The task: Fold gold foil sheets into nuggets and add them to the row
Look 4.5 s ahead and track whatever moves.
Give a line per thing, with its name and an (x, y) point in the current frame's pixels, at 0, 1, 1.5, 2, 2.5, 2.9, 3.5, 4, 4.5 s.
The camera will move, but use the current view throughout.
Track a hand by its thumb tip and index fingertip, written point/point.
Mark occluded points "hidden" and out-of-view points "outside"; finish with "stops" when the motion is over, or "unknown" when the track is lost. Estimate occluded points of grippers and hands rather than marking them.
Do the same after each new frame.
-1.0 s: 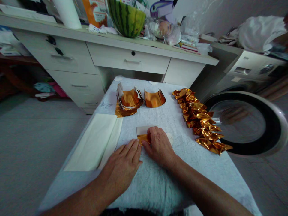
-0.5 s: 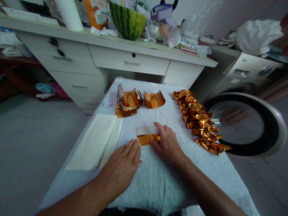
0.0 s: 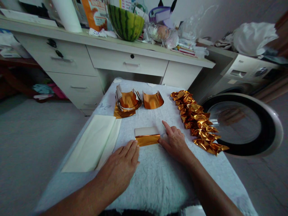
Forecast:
left hand: (135, 159)/(139, 148) (135, 156)/(140, 149) (141, 144)/(143, 144) (138, 136)/(142, 137) (140, 135)/(147, 128) (139, 140)/(143, 137) (141, 144)/(142, 147) (144, 140)/(145, 145) (141, 142)/(143, 145)
right hand: (160, 139)/(163, 121) (156, 135)/(154, 123) (154, 142)/(154, 139) (158, 138)/(154, 137) (156, 137)/(154, 138) (153, 142)/(149, 144) (151, 145)/(152, 145) (151, 141)/(152, 143) (151, 141)/(152, 142)

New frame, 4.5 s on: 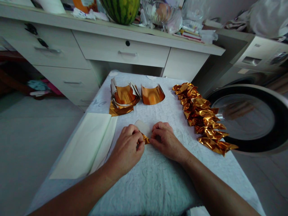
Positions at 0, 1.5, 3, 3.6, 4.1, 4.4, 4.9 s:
gold foil sheet with white backing: (144, 133) (145, 133) (146, 134) (146, 134) (144, 133) (144, 133) (144, 127)
left hand: (140, 141)/(142, 145) (140, 141)/(147, 139) (140, 141)/(148, 139) (138, 143)/(147, 139) (137, 134)/(141, 129) (134, 132)/(135, 118) (137, 129)/(138, 118)
right hand: (151, 140)/(153, 142) (151, 140)/(152, 137) (156, 138)/(154, 126) (153, 140)/(154, 125) (148, 140)/(154, 127) (147, 142)/(152, 127) (152, 136)/(162, 113)

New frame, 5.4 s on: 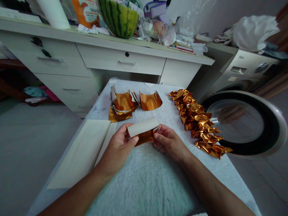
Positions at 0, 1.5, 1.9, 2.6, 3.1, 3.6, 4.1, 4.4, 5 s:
gold foil sheet with white backing: (144, 131) (145, 143) (145, 143) (144, 143) stops
left hand: (139, 136)/(137, 126) (145, 157)/(145, 161) (144, 155)/(143, 162) (138, 156)/(140, 161) (143, 155)/(142, 160) (141, 154)/(141, 160) (139, 154)/(139, 160) stops
right hand: (155, 134)/(156, 135) (154, 145)/(148, 146) (157, 156)/(149, 151) (150, 157)/(150, 154) (150, 154)/(148, 156) (147, 149)/(148, 153) (146, 148)/(148, 152) (145, 147)/(146, 150) (146, 147)/(146, 149)

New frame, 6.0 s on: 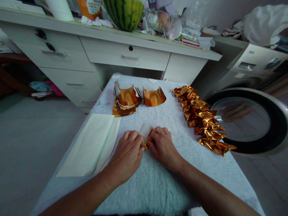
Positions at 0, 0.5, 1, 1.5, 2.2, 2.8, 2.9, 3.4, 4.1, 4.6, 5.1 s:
left hand: (141, 147)/(143, 150) (139, 147)/(148, 142) (142, 145)/(148, 142) (143, 147)/(148, 143) (142, 145)/(148, 142) (142, 146)/(148, 143) (141, 146)/(148, 143) (144, 147)/(148, 143) (145, 144)/(146, 133) (145, 144)/(143, 122) (145, 144)/(144, 123)
right hand: (149, 142)/(150, 144) (148, 141)/(150, 144) (149, 141)/(149, 143) (149, 141)/(150, 142) (148, 144)/(150, 141) (153, 142)/(149, 139) (155, 142)/(149, 139) (162, 135)/(160, 131) (153, 134)/(154, 132) (154, 133)/(152, 129) (153, 133)/(151, 129)

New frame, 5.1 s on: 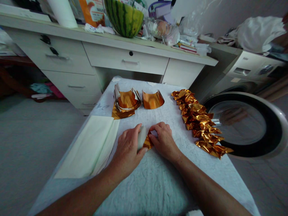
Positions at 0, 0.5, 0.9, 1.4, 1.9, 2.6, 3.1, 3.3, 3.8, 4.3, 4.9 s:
gold foil sheet with white backing: (145, 139) (145, 136) (147, 131) (146, 130) (146, 130) (144, 136) (144, 138) stops
left hand: (143, 146)/(143, 125) (144, 146)/(138, 122) (140, 133)/(128, 117) (138, 130)/(133, 129) (144, 137)/(141, 125) (140, 135)/(144, 129) (138, 139)/(144, 134) (140, 140)/(144, 136) stops
right hand: (151, 135)/(150, 132) (153, 136)/(149, 132) (152, 136)/(154, 130) (151, 137)/(154, 136) (147, 140)/(152, 135) (155, 146)/(148, 148) (145, 148)/(143, 150) (145, 146)/(144, 147) (144, 144)/(145, 144) stops

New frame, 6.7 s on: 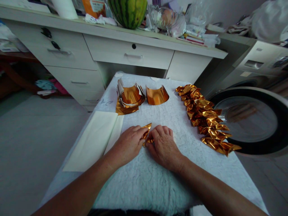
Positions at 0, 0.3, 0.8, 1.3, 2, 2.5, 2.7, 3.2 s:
right hand: (148, 142)/(149, 140) (147, 142)/(150, 139) (147, 143)/(150, 139) (155, 138)/(155, 136) (157, 131)/(152, 123) (146, 143)/(151, 126) (146, 143)/(151, 124) (160, 137)/(154, 122)

